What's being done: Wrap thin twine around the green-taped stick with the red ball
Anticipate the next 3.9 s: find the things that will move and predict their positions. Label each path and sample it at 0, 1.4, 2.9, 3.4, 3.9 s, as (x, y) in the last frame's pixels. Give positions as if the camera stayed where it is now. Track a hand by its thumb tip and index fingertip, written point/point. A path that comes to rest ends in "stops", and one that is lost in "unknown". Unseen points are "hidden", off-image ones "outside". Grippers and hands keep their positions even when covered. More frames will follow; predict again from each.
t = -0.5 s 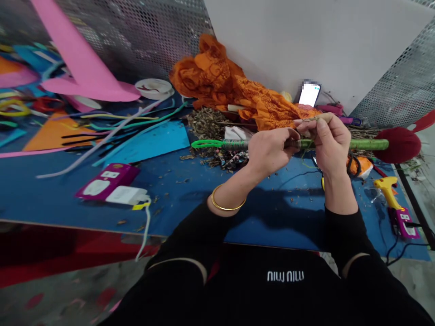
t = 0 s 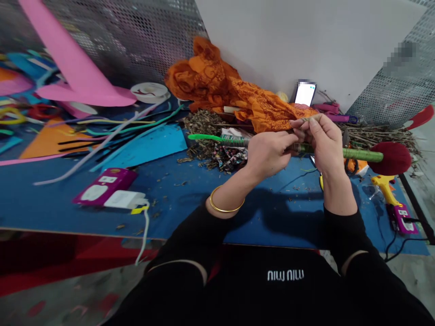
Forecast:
green-taped stick with red ball: (302, 149) (280, 116) (300, 123) (301, 133) (300, 135)
thin green twine: (308, 120) (339, 120) (298, 134) (310, 117) (304, 116)
left hand: (291, 149)/(298, 142) (261, 125)/(268, 119) (284, 131)/(287, 123) (288, 137)/(289, 132) (288, 138)/(297, 127)
right hand: (309, 115)/(304, 129) (341, 111)/(344, 110) (302, 129)/(298, 150) (316, 114)/(306, 122) (307, 115)/(302, 124)

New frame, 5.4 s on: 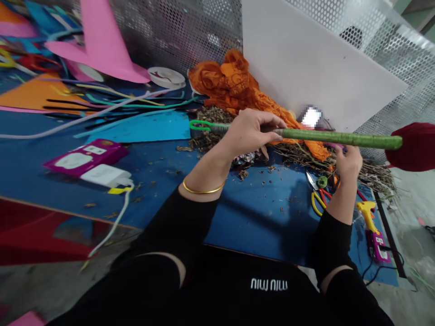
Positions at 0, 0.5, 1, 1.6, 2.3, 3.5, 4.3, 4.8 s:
green-taped stick with red ball: (296, 134) (301, 133) (303, 142) (299, 147) (302, 153) (283, 133) (303, 133) (309, 145)
thin green twine: hidden (311, 141) (307, 151) (315, 142) (313, 138) (337, 154) (306, 144) (305, 149)
left hand: (279, 137)/(283, 131) (290, 138)/(291, 132) (289, 144)/(292, 140) (290, 148)/(291, 143) (293, 153)/(302, 147) (268, 134)/(272, 130) (290, 140)/(294, 135) (295, 150)/(300, 144)

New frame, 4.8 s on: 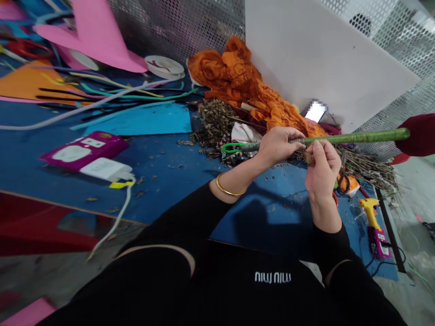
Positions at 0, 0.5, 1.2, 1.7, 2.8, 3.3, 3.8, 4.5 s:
green-taped stick with red ball: (314, 140) (307, 144) (309, 155) (299, 145) (267, 114) (262, 114) (280, 122) (307, 127)
thin green twine: (313, 145) (321, 136) (320, 138) (333, 141) (330, 152) (356, 141) (343, 139) (315, 135)
left hand: (299, 145)/(304, 140) (296, 147)/(299, 141) (300, 155)/(308, 148) (293, 146)/(298, 141) (258, 116)/(260, 108) (255, 115)/(259, 109) (270, 124)/(272, 118) (293, 135)/(295, 129)
right hand: (316, 139)/(311, 154) (325, 137)/(313, 141) (323, 131)/(315, 134) (338, 135)/(335, 144) (354, 165)/(356, 165) (382, 151)/(374, 156) unknown

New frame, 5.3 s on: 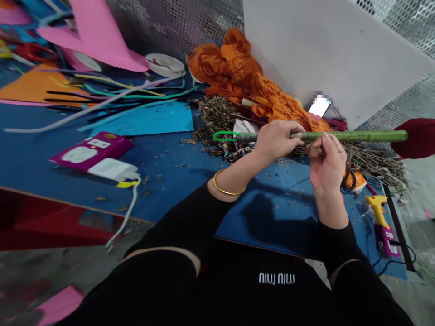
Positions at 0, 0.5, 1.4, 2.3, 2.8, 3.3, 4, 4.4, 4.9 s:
green-taped stick with red ball: (313, 136) (305, 139) (308, 141) (307, 147) (279, 116) (285, 123) (300, 126) (308, 128) (303, 129)
thin green twine: (319, 140) (323, 129) (320, 130) (319, 129) (342, 135) (352, 158) (318, 128) (313, 138) (316, 132)
left hand: (297, 140)/(303, 134) (295, 141)/(299, 136) (299, 144)/(296, 138) (295, 147)/(308, 144) (270, 120)/(276, 113) (267, 125)/(275, 119) unknown
right hand: (322, 131)/(316, 147) (330, 129)/(315, 136) (324, 135)/(310, 140) (319, 125)/(311, 135) (366, 147)/(366, 151) (359, 138)/(359, 144) (314, 139)/(303, 150) (318, 134)/(308, 152) (320, 138)/(307, 148)

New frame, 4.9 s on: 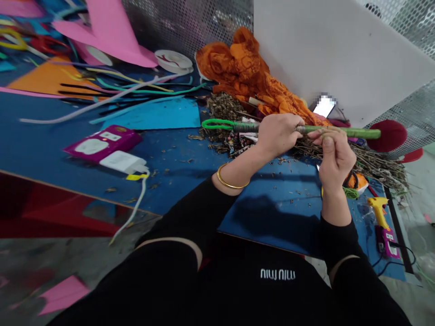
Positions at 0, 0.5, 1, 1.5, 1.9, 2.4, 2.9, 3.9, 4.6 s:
green-taped stick with red ball: (308, 129) (312, 140) (312, 141) (309, 145) (301, 131) (287, 122) (313, 119) (315, 124) (318, 133)
thin green twine: (324, 132) (331, 126) (332, 125) (322, 126) (343, 142) (348, 129) (337, 150) (324, 137) (317, 139)
left hand: (298, 133)/(302, 129) (300, 142)/(306, 138) (301, 143)/(306, 138) (301, 145)/(309, 142) (292, 134)/(300, 129) (276, 123)/(282, 117) (293, 128)/(296, 120) (301, 131)/(304, 123) (302, 137)/(307, 133)
right hand: (327, 138)/(313, 147) (336, 126)/(324, 129) (338, 127)/(323, 130) (324, 124)/(311, 131) (345, 142)/(344, 151) (405, 140)/(408, 143) (354, 139)/(355, 142) (334, 136)/(314, 148) (322, 136)/(308, 152)

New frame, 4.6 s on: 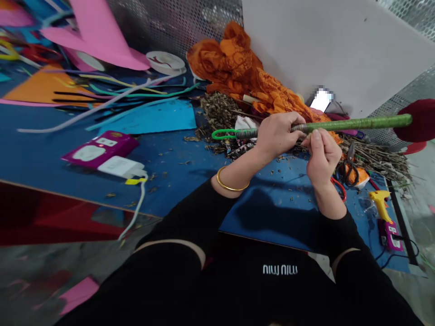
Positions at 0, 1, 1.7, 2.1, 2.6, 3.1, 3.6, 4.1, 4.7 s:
green-taped stick with red ball: (315, 128) (313, 138) (304, 133) (271, 110) (293, 108) (313, 116) (314, 122) (318, 129) (315, 129)
thin green twine: (313, 133) (320, 118) (321, 123) (346, 122) (327, 127) (299, 133) (320, 130) (325, 135) (336, 123)
left hand: (299, 133)/(304, 128) (300, 141)/(303, 135) (293, 133)/(299, 129) (261, 112)/(266, 105) (275, 115)/(276, 105) (299, 126)/(300, 118) (297, 131)/(300, 120) (302, 135)/(304, 130) (301, 139)/(302, 133)
right hand: (317, 130)/(304, 147) (321, 121)/(308, 127) (337, 118)/(329, 130) (377, 124)/(375, 135) unknown

